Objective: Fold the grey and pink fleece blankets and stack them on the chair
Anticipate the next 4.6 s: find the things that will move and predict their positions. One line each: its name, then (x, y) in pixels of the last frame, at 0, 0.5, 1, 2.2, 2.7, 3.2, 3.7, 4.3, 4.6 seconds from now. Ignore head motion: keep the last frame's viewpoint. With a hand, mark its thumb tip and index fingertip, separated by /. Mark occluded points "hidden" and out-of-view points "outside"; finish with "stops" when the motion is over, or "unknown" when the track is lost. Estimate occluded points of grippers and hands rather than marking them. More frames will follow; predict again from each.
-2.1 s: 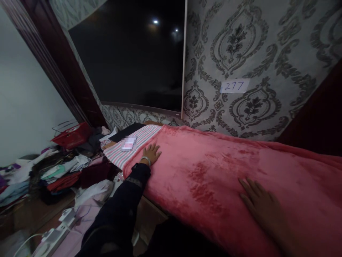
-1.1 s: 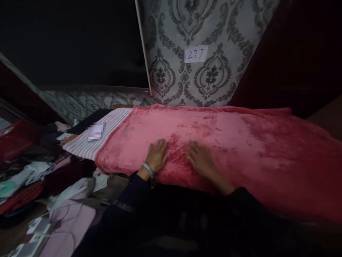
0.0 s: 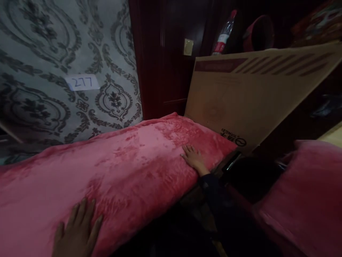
pink fleece blanket: (126, 168) (126, 168) (126, 168) (126, 168) (126, 168) (100, 181) (100, 182) (86, 176) (86, 177)
right hand: (182, 154)/(183, 147) (184, 156)/(186, 149) (206, 146)/(209, 143) (156, 159)/(153, 155) (131, 158)/(130, 158) (131, 159)/(130, 159) (132, 155)/(132, 158) (129, 155)/(128, 157) (129, 155)/(129, 158)

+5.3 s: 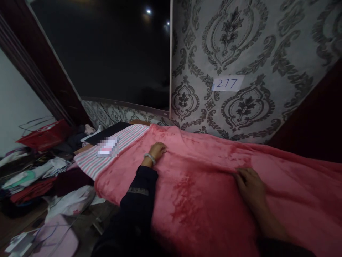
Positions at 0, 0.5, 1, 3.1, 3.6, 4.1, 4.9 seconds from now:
pink fleece blanket: (219, 194) (224, 190) (225, 191) (260, 202) (285, 217) (284, 219) (248, 193)
right hand: (235, 173)/(232, 174) (233, 172)/(230, 174) (232, 172)/(229, 173) (230, 163)/(230, 166) (229, 162)/(230, 164) (231, 161)/(230, 163) outside

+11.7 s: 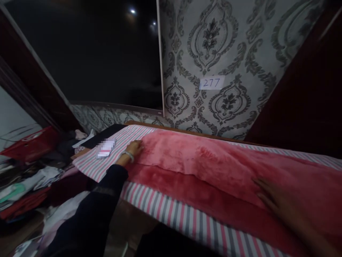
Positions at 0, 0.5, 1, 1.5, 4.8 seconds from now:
pink fleece blanket: (232, 178) (234, 182) (242, 183) (243, 184) (234, 186)
left hand: (143, 148)/(144, 143) (132, 158)/(130, 156) (127, 154)/(126, 157) (127, 161)/(123, 164) (124, 170)/(117, 175)
right hand: (256, 193)/(252, 181) (256, 202)/(250, 186) (276, 201)/(263, 188) (271, 228)/(266, 208) unknown

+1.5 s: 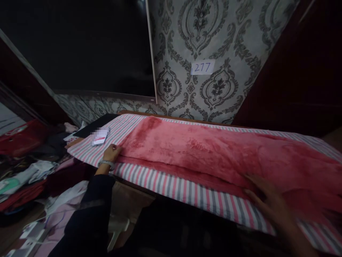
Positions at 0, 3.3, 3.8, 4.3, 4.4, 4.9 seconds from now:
pink fleece blanket: (224, 157) (218, 160) (215, 161) (204, 149) (204, 147) (203, 146)
left hand: (121, 147)/(118, 150) (119, 154)/(113, 159) (132, 139)/(127, 142) (144, 122)/(142, 124) (143, 123)/(143, 124) (149, 126)/(148, 128)

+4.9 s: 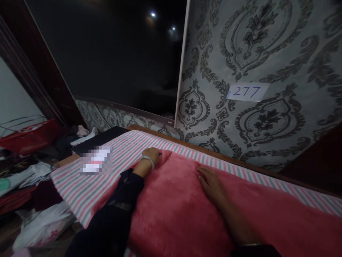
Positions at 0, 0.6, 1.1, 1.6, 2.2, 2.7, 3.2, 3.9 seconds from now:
pink fleece blanket: (246, 214) (244, 219) (244, 218) (242, 222) (261, 248) outside (250, 232) (242, 226)
left hand: (162, 154)/(159, 156) (165, 158)/(163, 161) (152, 143)/(151, 138) (150, 148)/(151, 144) (156, 145)/(155, 148) (148, 141)/(149, 141) (152, 144)/(151, 145) (155, 141)/(152, 142)
right hand: (199, 175)/(195, 170) (199, 175)/(195, 169) (199, 174)/(195, 169) (200, 174)/(195, 169) (214, 171)/(210, 165) (256, 180)/(255, 180) (243, 174)/(242, 174) (220, 163)/(221, 164)

